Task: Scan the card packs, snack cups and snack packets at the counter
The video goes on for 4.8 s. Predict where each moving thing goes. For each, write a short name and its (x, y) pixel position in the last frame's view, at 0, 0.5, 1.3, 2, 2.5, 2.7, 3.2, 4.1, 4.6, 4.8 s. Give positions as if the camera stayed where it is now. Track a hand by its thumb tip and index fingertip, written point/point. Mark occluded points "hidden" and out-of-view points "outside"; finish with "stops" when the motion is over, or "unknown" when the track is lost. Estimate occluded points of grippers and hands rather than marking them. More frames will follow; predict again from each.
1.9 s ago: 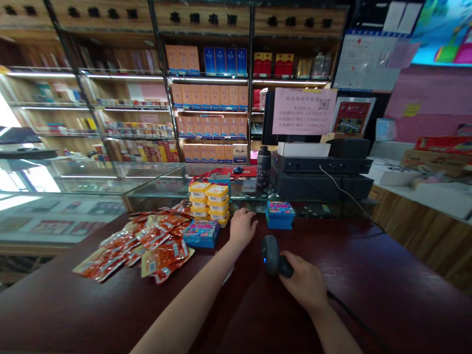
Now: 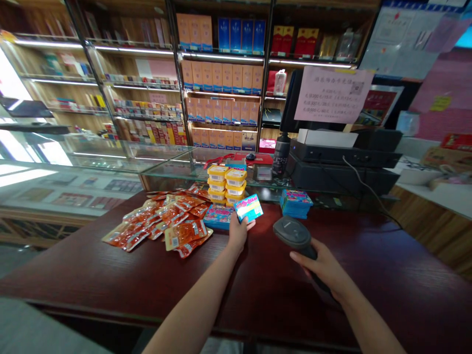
blue and pink card pack: (249, 208) (251, 209) (281, 183) (298, 191) stops
blue and pink card pack: (219, 213) (219, 213) (219, 213) (219, 213) (219, 213) (219, 213) (217, 213) (250, 204) stops
left hand: (248, 217)/(244, 211) (250, 216)/(245, 210) (273, 192)/(274, 187) (287, 197)/(286, 197) (284, 198)/(285, 197) (260, 214)/(262, 211) (236, 217)/(239, 210) (250, 212)/(244, 207) stops
right hand: (289, 253)/(292, 248) (299, 252)/(299, 240) (303, 253)/(298, 240) (304, 252)/(299, 240) (304, 252)/(298, 240) (304, 256)/(299, 243) (304, 256)/(300, 244) (292, 249)/(295, 235) (284, 250)/(288, 245) (285, 251)/(287, 244)

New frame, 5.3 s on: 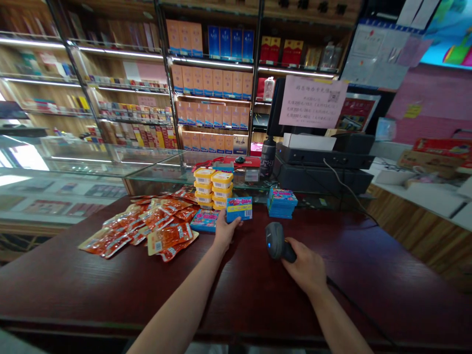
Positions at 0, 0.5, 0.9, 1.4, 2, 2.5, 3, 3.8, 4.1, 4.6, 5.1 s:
blue and pink card pack: (239, 208) (274, 185) (287, 193) (284, 191) (282, 193) (282, 193) (282, 193) (282, 193) (282, 193) (282, 193) hidden
blue and pink card pack: (205, 218) (205, 218) (205, 218) (205, 218) (205, 218) (211, 215) (234, 207) (231, 208) (232, 208) (240, 202) (284, 188)
left hand: (241, 217)/(234, 211) (266, 192)/(267, 187) (283, 201)/(284, 197) (278, 195)/(275, 196) (235, 220)/(235, 216) (223, 218)/(220, 218) (228, 210)/(226, 212) (230, 214)/(226, 210) (231, 214)/(226, 211) (241, 211)/(235, 206) (282, 190)/(282, 190)
right hand: (287, 255)/(284, 243) (288, 253)/(283, 242) (287, 253)/(282, 242) (287, 253)/(282, 242) (287, 257)/(283, 246) (287, 257)/(284, 245) (286, 257)/(283, 245) (268, 253)/(273, 252) (276, 255)/(277, 245) (287, 253)/(283, 241) (287, 253)/(281, 240)

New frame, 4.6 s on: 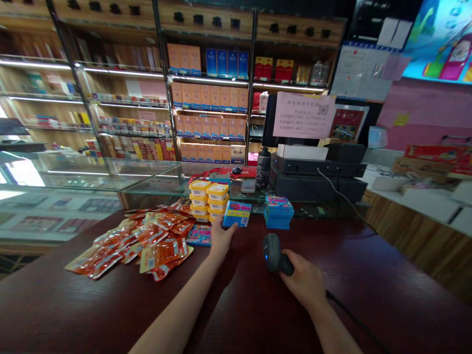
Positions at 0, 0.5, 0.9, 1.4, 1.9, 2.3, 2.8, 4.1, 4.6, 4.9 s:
blue and pink card pack: (237, 213) (280, 198) stops
blue and pink card pack: (201, 235) (201, 235) (201, 235) (201, 235) (201, 235) (211, 233) (223, 228) (225, 222) (233, 218) (250, 188)
left hand: (238, 223)/(231, 218) (278, 200)/(279, 200) (271, 205)/(270, 204) (269, 208)/(268, 203) (219, 239)/(211, 230) (221, 234)/(222, 232) (209, 220)/(212, 223) (224, 229)/(217, 227) (232, 228)/(222, 223) (247, 201)/(245, 195)
right hand: (285, 266)/(281, 253) (285, 266)/(279, 253) (286, 266)/(278, 254) (285, 267)/(278, 255) (285, 271)/(279, 259) (284, 271)/(281, 259) (285, 272)/(281, 258) (274, 269)/(274, 257) (283, 267)/(280, 255) (283, 267)/(278, 254)

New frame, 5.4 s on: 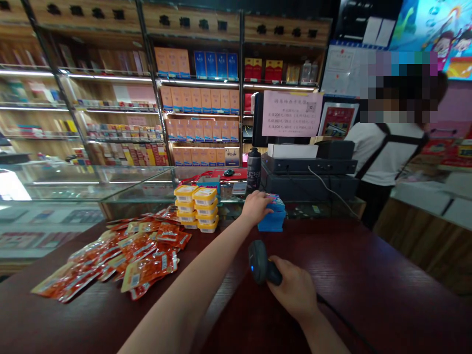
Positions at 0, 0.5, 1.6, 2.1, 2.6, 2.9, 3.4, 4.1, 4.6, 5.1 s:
black handheld barcode scanner: (262, 265) (262, 266) (263, 268) (264, 268) (253, 272) (255, 273) (264, 270) stops
yellow snack cup: (205, 196) (205, 196) (212, 205) (216, 238) (218, 239) (218, 240) (224, 241) (248, 220) stops
left hand: (272, 211)/(273, 202) (264, 202)/(264, 204) (199, 211)/(204, 204) (205, 245)/(209, 240) (208, 245)/(210, 240) (207, 246)/(209, 240) (215, 252)/(220, 248) (243, 224)/(244, 220) (196, 213)/(202, 204) (201, 214)/(203, 214)
right hand: (274, 276)/(268, 261) (275, 277)/(267, 262) (274, 278)/(269, 264) (272, 281)/(269, 265) (243, 300)/(254, 290) (247, 301)/(254, 286) (273, 285)/(270, 267) (276, 282)/(272, 265) (276, 284)/(270, 269) (274, 283)/(270, 269)

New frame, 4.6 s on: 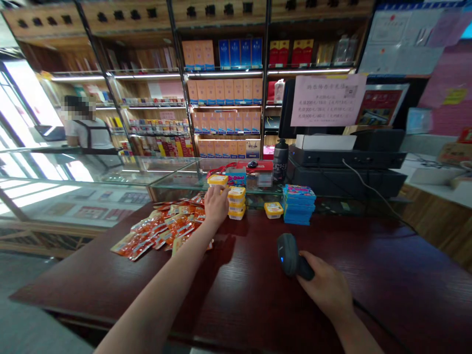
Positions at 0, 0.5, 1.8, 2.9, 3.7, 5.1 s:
black handheld barcode scanner: (291, 258) (291, 257) (278, 258) (290, 257) stops
yellow snack cup: (237, 194) (238, 196) (235, 225) (275, 197) (274, 201) (273, 204)
left hand: (227, 198)/(231, 191) (231, 199)/(232, 199) (229, 229)/(229, 227) (271, 201)/(270, 202) (277, 218)/(264, 200) (232, 215)/(232, 214)
right hand: (304, 269)/(298, 255) (302, 268)/(297, 255) (273, 282)/(276, 269) (302, 270)/(297, 254) stops

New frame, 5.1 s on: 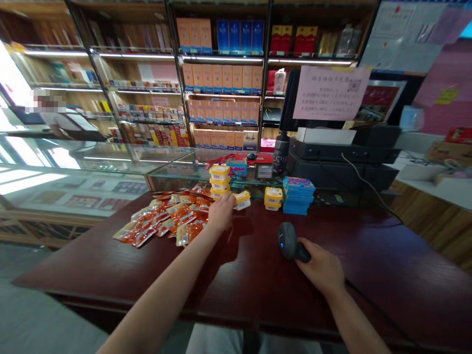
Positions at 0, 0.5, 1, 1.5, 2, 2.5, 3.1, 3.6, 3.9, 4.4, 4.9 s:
black handheld barcode scanner: (291, 244) (283, 241) (282, 255) (289, 244) (287, 244) (288, 244) (287, 246) (287, 247) (288, 246) (279, 244) (280, 246)
yellow snack cup: (241, 199) (239, 214) (240, 214) (244, 212) (274, 180) (276, 186) stops
left hand: (234, 204)/(234, 203) (232, 220)/(231, 219) (235, 221)/(233, 219) (235, 218)/(237, 215) (266, 185)/(268, 185) (272, 205)/(266, 195) (237, 204)/(241, 202) (232, 209)/(235, 208) (235, 215)/(238, 211) (237, 216)/(236, 214) (236, 216)/(236, 214)
right hand: (300, 254)/(296, 240) (281, 260)/(283, 249) (276, 278)/(277, 261) (298, 256)/(296, 242) (298, 255)/(294, 242) (298, 255)/(294, 241) (298, 257)/(294, 243) (297, 258)/(293, 244) (297, 259)/(293, 243) (272, 264)/(277, 255) (281, 264)/(283, 251)

